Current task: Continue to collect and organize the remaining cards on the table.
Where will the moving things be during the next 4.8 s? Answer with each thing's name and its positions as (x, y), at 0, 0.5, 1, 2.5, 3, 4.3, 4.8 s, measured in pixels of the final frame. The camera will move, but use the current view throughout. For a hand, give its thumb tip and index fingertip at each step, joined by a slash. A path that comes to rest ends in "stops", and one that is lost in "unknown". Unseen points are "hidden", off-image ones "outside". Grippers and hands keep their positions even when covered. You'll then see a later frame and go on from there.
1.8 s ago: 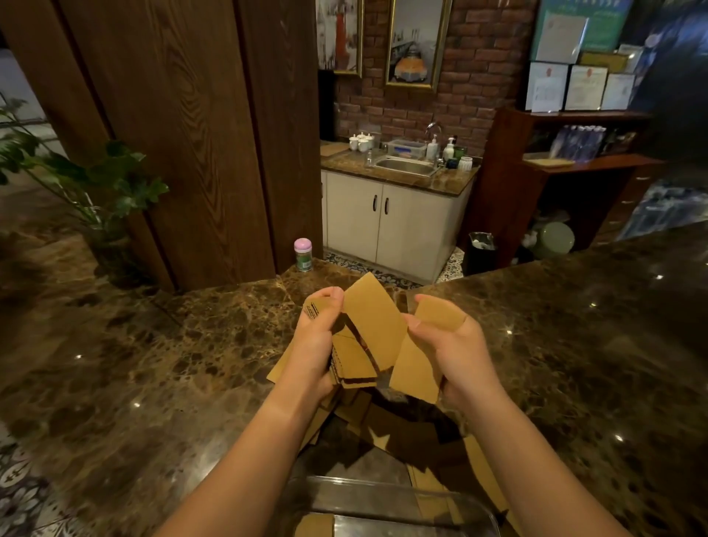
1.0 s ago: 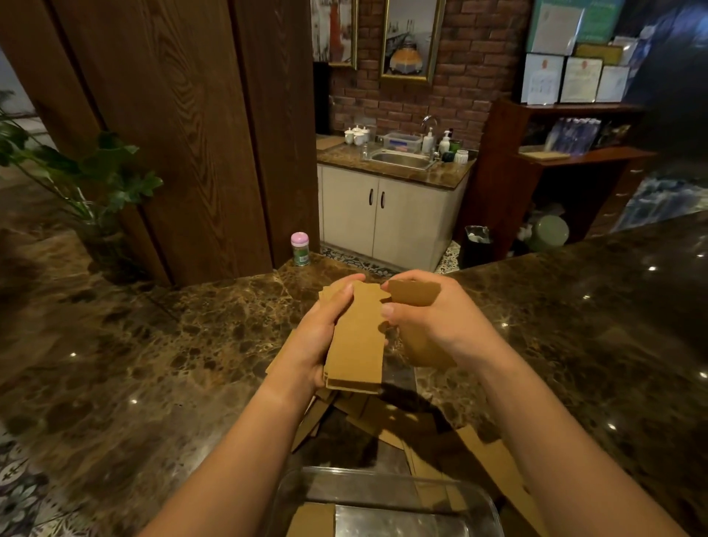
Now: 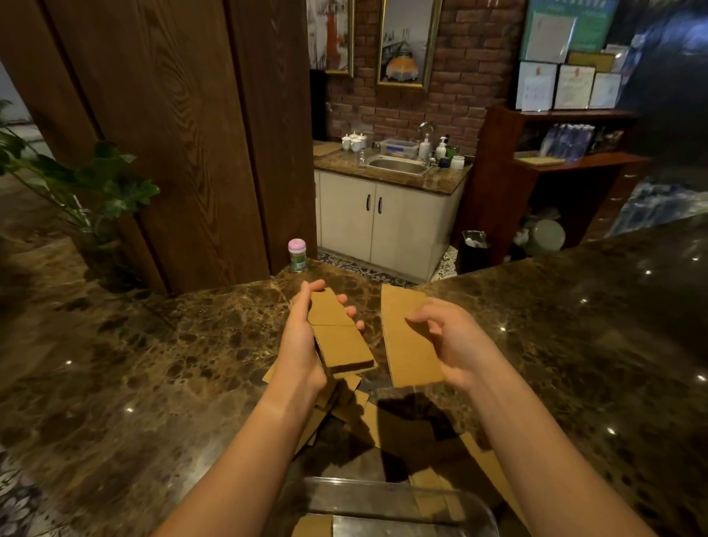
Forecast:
thick stack of brown cardboard sleeves: (338, 332) (365, 349) (344, 348) (344, 338) (288, 331) (317, 368) (342, 358)
few brown cardboard sleeves: (409, 337) (399, 341) (366, 344) hidden hidden hidden hidden
few brown cardboard sleeves: hidden hidden hidden hidden (319, 382) (420, 362) (391, 324)
left hand: (315, 281)/(332, 284) (348, 294)/(365, 296) (334, 296)/(350, 290) (336, 288)/(362, 297) (249, 296)/(272, 294) (300, 320)/(312, 319) (357, 326)/(344, 280)
right hand: (402, 318)/(401, 313) (383, 308)/(405, 314) (372, 331)/(376, 318) (339, 367)/(326, 336) (332, 313)/(331, 288) (425, 339)/(422, 326) (408, 296)/(413, 287)

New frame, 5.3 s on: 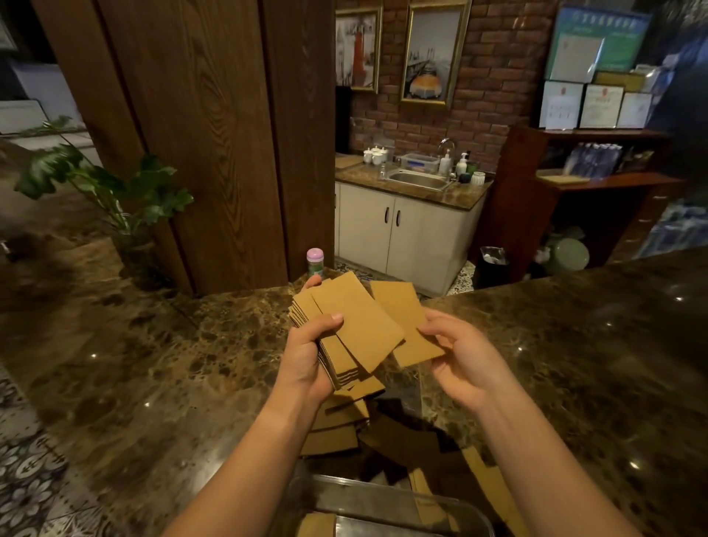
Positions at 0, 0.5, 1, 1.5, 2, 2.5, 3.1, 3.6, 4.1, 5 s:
thick stack of brown cardboard sleeves: (332, 345) (353, 347) (340, 347) (329, 348) (265, 359) (283, 370) (334, 352) (323, 377) (317, 348) (331, 357)
few brown cardboard sleeves: (400, 322) (393, 310) (407, 332) hidden hidden hidden hidden hidden hidden hidden
few brown cardboard sleeves: hidden hidden hidden hidden (330, 397) (338, 407) (389, 354) (404, 339) (396, 325) (396, 317)
left hand: (343, 317)/(328, 276) (361, 305)/(342, 286) (320, 305)/(329, 294) (306, 313)/(327, 300) (247, 326)/(259, 321) (271, 333)/(294, 344) (336, 313)/(337, 287) (340, 348)/(360, 313) (305, 313)/(307, 293) (305, 306)/(323, 308)
right hand: (414, 328)/(402, 309) (395, 325)/(401, 307) (421, 326)/(410, 309) (326, 396)/(335, 340) (333, 378)/(336, 352) (341, 430)/(344, 396) (371, 334)/(370, 325) (373, 319)/(368, 303) (393, 302)/(404, 293) (412, 305)/(422, 290)

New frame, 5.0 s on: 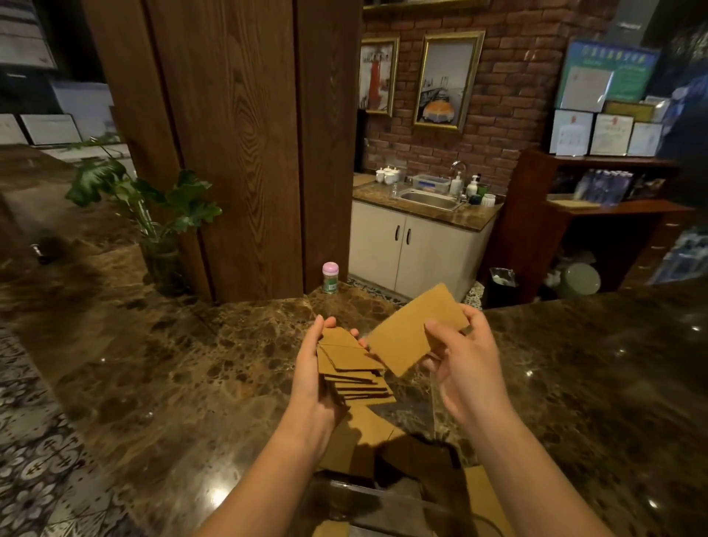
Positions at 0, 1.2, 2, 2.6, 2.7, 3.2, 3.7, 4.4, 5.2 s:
thick stack of brown cardboard sleeves: (351, 365) (369, 390) (403, 339) (410, 406) (409, 409) (417, 406) (418, 401) (425, 369) (406, 428)
left hand: (328, 315)/(344, 318) (372, 324)/(397, 340) (379, 318)/(372, 305) (388, 378)/(393, 380) (387, 379)/(395, 383) (394, 377)/(407, 380) (387, 365)/(403, 370) (389, 338)/(409, 343) (369, 381)/(393, 404)
right hand: (431, 318)/(441, 303) (373, 358)/(367, 328) (405, 337)/(426, 322) (428, 387)/(423, 385) (426, 391)/(425, 384) (439, 388)/(427, 385) (441, 377)/(435, 373) (419, 384)/(440, 344) (401, 461)/(427, 399)

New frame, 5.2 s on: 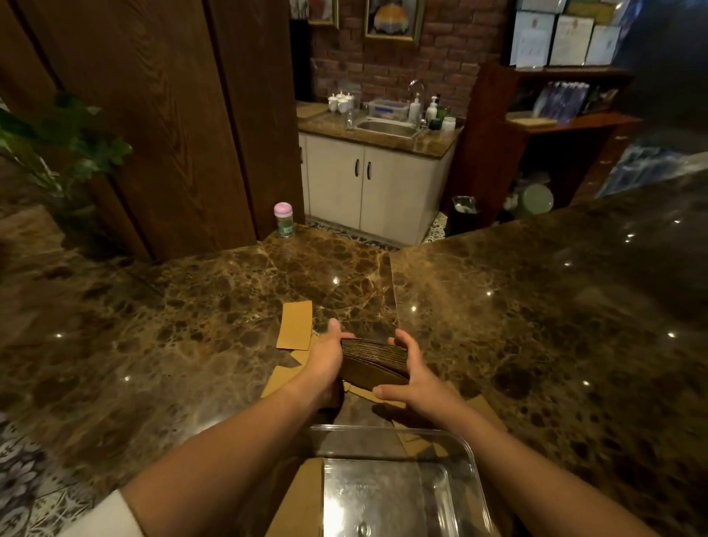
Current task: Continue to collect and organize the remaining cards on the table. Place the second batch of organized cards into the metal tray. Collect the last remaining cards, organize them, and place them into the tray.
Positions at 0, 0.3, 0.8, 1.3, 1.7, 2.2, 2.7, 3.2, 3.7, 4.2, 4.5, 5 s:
thick stack of brown cardboard sleeves: (374, 362) (374, 345) (356, 319) (356, 353) (347, 387) (362, 487) (346, 531) outside (343, 465) stops
small stack of brown cardboard sleeves: (288, 371) (288, 371) (288, 371) (288, 371) (288, 371) (288, 371) (288, 371) (288, 371) (288, 371) (316, 375) (313, 372) (338, 279)
fanned bunch of brown cardboard sleeves: (418, 434) (418, 434) (418, 434) (418, 434) (418, 434) (418, 434) (418, 434) (418, 434) (418, 434) (413, 404) (415, 383) (375, 313)
left hand: (333, 322)/(360, 341) (335, 302)/(360, 321) (378, 296)/(345, 279) (380, 336)/(352, 294) (344, 385)/(321, 345) (250, 422)/(256, 392) (287, 475)/(277, 428) (285, 475)/(268, 425) (320, 353)/(327, 346) (334, 405)/(355, 340) (352, 370)/(349, 347) (338, 255)/(359, 263)
right hand: (371, 393)/(393, 332) (384, 367)/(385, 333) (347, 364)/(377, 310) (331, 404)/(358, 329) (319, 426)/(343, 375) (338, 487)/(354, 446) (319, 497)/(341, 465) (315, 508)/(321, 489) (450, 362)/(447, 344) (437, 423)/(390, 354) (403, 391)/(400, 359) (377, 272)/(380, 264)

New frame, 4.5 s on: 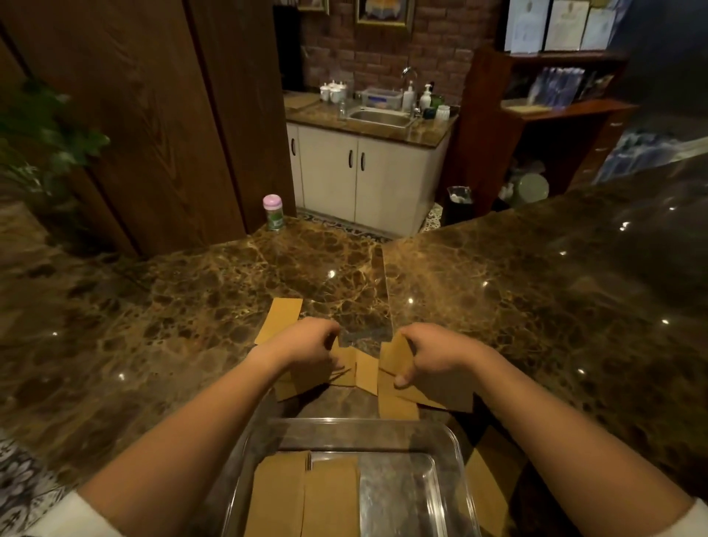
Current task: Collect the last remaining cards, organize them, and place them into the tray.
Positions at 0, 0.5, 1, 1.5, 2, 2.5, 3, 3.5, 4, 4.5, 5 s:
small stack of brown cardboard sleeves: (304, 368) (323, 267) (282, 248) (291, 240) (264, 265) (292, 309) (246, 233) (233, 240) (247, 239) (276, 248) (277, 260)
fanned bunch of brown cardboard sleeves: (407, 376) (362, 306) (369, 303) (376, 290) (387, 287) (376, 277) (347, 308) (357, 298) (366, 307) (364, 314) (400, 295)
left hand: (343, 365)/(340, 342) (324, 248)/(347, 255) (311, 239)/(319, 220) (288, 229)/(306, 218) (256, 220)/(274, 226) (329, 255)/(361, 278) (266, 228)/(293, 202) (282, 239)/(275, 213) (290, 233)/(287, 213) (303, 228)/(304, 211) (285, 239)/(269, 208)
right hand: (395, 385)/(392, 352) (364, 265)/(368, 256) (364, 264)/(365, 242) (387, 257)/(385, 243) (399, 260)/(391, 244) (376, 243)/(374, 227) (346, 271)/(346, 252) (368, 267)/(372, 244) (362, 279)/(358, 258) (356, 282)/(358, 252) (397, 263)/(392, 245)

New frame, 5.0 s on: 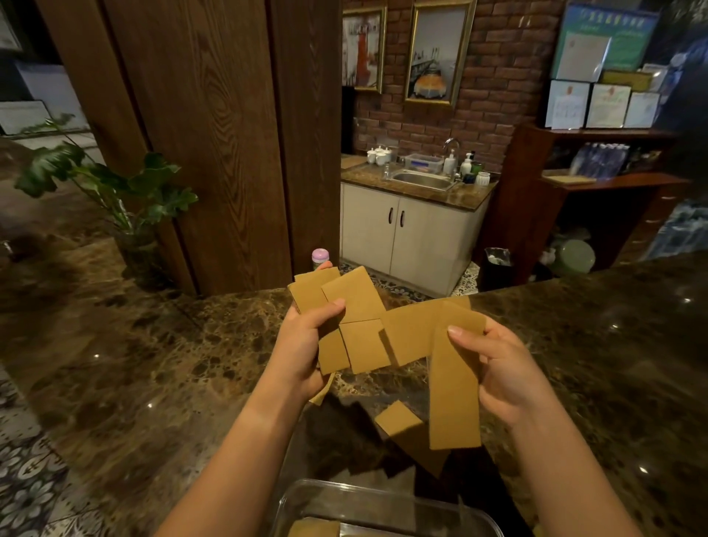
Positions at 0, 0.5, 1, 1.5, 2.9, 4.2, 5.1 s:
small stack of brown cardboard sleeves: (337, 321) (347, 318) (343, 330) (332, 323) (363, 347) (351, 347) (363, 401)
fanned bunch of brown cardboard sleeves: (449, 365) (420, 378) (420, 373) (444, 404) (433, 368) (406, 340) (394, 379)
left hand: (342, 300)/(330, 270) (362, 316)/(391, 311) (362, 308)/(369, 300) (347, 316)/(342, 284) (387, 336)/(378, 294) (347, 304)/(356, 293) (397, 372)/(421, 344)
right hand: (448, 334)/(440, 313) (403, 339)/(399, 317) (416, 325)/(418, 306) (406, 371)/(392, 353) (412, 321)/(425, 302) (425, 316)/(425, 304) (410, 351)/(410, 359)

